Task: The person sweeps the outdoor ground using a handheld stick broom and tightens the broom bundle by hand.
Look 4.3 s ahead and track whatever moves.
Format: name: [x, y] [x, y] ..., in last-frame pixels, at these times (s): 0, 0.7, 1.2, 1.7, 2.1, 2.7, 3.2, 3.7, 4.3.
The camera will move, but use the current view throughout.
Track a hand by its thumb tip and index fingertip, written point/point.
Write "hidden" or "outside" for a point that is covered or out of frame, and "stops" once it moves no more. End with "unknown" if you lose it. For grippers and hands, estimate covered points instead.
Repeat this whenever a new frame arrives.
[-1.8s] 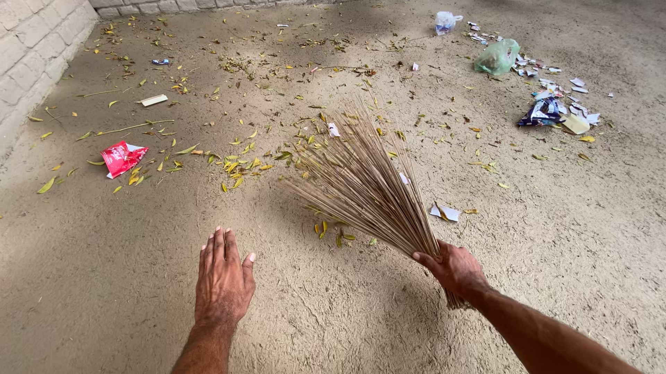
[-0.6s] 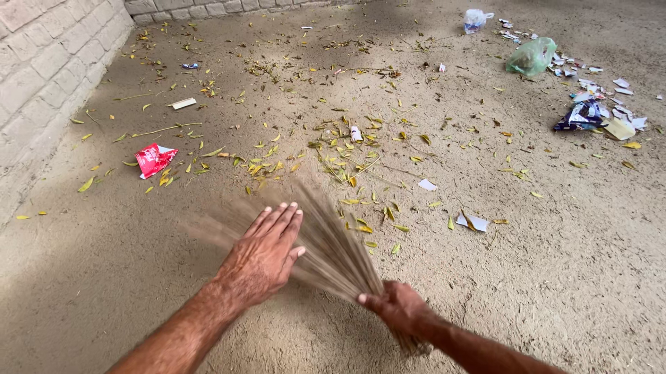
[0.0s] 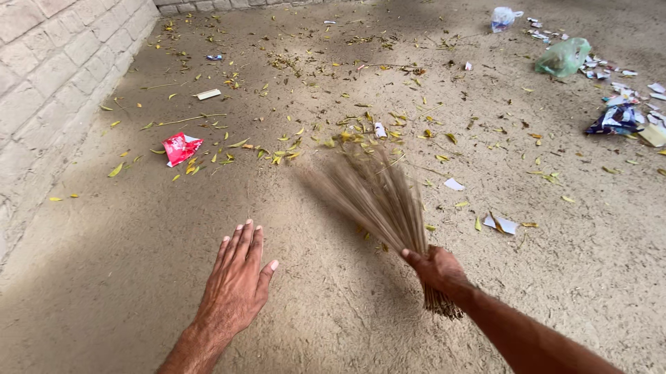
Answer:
stick broom: [383, 213] [296, 265] [359, 216] [325, 248] [333, 228] [334, 190] [359, 175] [359, 198] [408, 253]
pile of yellow leaves: [364, 140] [365, 161] [374, 153] [381, 161] stops
left hand: [272, 262]/[254, 228] [275, 255]/[256, 223] [277, 251]/[259, 225] [308, 233]/[294, 205] [273, 244]/[255, 214] [330, 237]/[320, 242] [368, 237]/[335, 234] [350, 250]/[326, 235] [318, 284]/[333, 259]
right hand: [405, 257]/[419, 271] [335, 305]/[356, 315] [375, 258]/[394, 275] [345, 291]/[367, 305] [354, 274]/[370, 283] [332, 244]/[337, 251] [349, 240]/[343, 251] [341, 258]/[348, 242] [378, 291]/[421, 271]

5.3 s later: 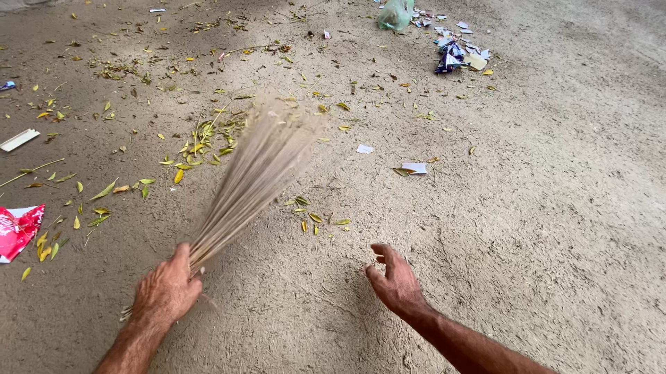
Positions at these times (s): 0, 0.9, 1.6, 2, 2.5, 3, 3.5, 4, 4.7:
stick broom: [237, 197] [218, 258] [247, 253] [240, 262] [197, 226] [206, 247] [217, 227] [187, 214] [233, 217]
pile of yellow leaves: [213, 140] [231, 141] [231, 141] [231, 141] [202, 140] [211, 141] [211, 141] [224, 130] [200, 144]
left hand: [189, 283]/[181, 255] [130, 317]/[138, 294] [158, 302]/[175, 266] [159, 314]/[163, 286] [140, 301]/[132, 276] [139, 314]/[128, 287] [158, 294]/[153, 268] [157, 289]/[136, 275] [182, 272]/[176, 262]
right hand: [368, 266]/[374, 246] [386, 265]/[388, 247] [374, 254]/[378, 236] [375, 255]/[379, 240] [373, 256]/[377, 240] [367, 257]/[373, 240] [366, 248]/[378, 227] [363, 237]/[387, 211] [381, 238]/[406, 215]

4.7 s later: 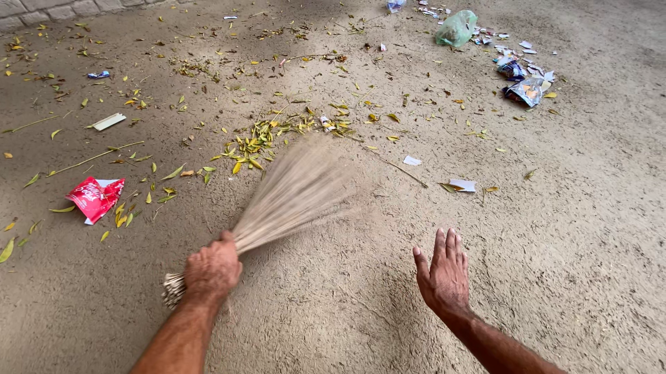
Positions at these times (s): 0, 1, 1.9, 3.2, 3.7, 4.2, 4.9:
stick broom: [276, 211] [315, 198] [387, 219] [372, 220] [341, 187] [424, 214] [349, 174]
small white paper scrap: [412, 160] [337, 138] [312, 114] stops
larger white paper scrap: [463, 185] [439, 157] [439, 157] [312, 121] [346, 109] [389, 98] [389, 98]
left hand: [226, 255]/[222, 245] [277, 249]/[265, 236] [344, 258]/[334, 243] [330, 248]/[319, 239] [309, 241]/[296, 222] [378, 255]/[369, 238] [366, 225]/[365, 228]
right hand: [418, 250]/[445, 230] [457, 266]/[491, 252] [463, 260]/[491, 224] [468, 264]/[494, 232] [441, 245]/[463, 216] [465, 256]/[489, 222] [397, 206]/[381, 225]

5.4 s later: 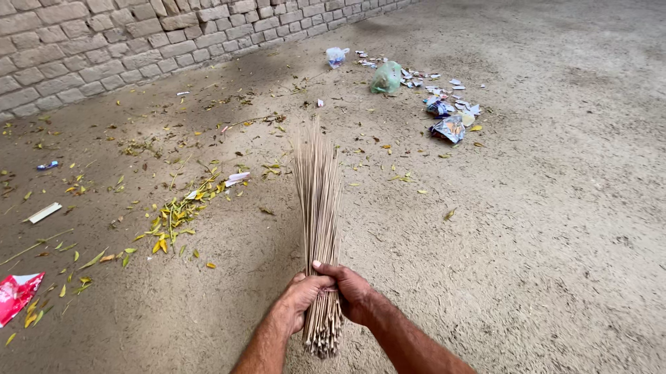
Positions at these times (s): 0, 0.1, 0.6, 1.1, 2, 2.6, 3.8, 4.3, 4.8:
stick broom: [321, 234] [325, 232] [366, 157] [377, 168] [398, 160] [396, 164] [350, 168] [350, 171] [362, 172]
left hand: [330, 279]/[327, 282] [334, 284]/[324, 285] [362, 259]/[352, 241] [386, 249]/[383, 242] [390, 255]/[390, 249] [388, 261]/[386, 256] [391, 264]/[384, 260] [391, 263]/[381, 262] [393, 265]/[391, 260]
right hand: [316, 266]/[315, 277] [319, 268]/[317, 276] [364, 251]/[364, 242] [384, 272]/[382, 256] [391, 270]/[390, 264] [386, 270]/[387, 264] [385, 280]/[386, 273] [403, 285]/[403, 285] [401, 277]/[401, 280]

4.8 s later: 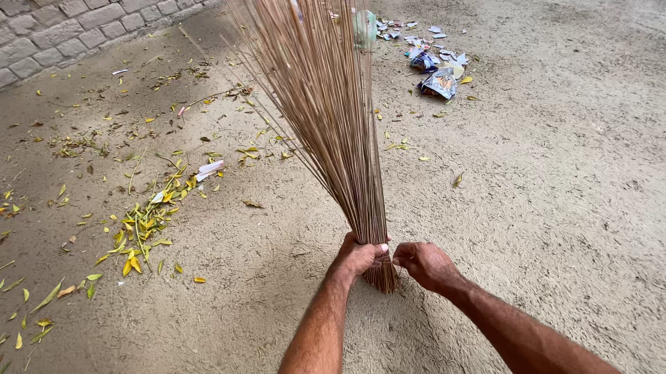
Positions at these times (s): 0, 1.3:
stick broom: [341, 151] [359, 147]
right hand: [396, 259]/[396, 261] [393, 221]/[396, 227]

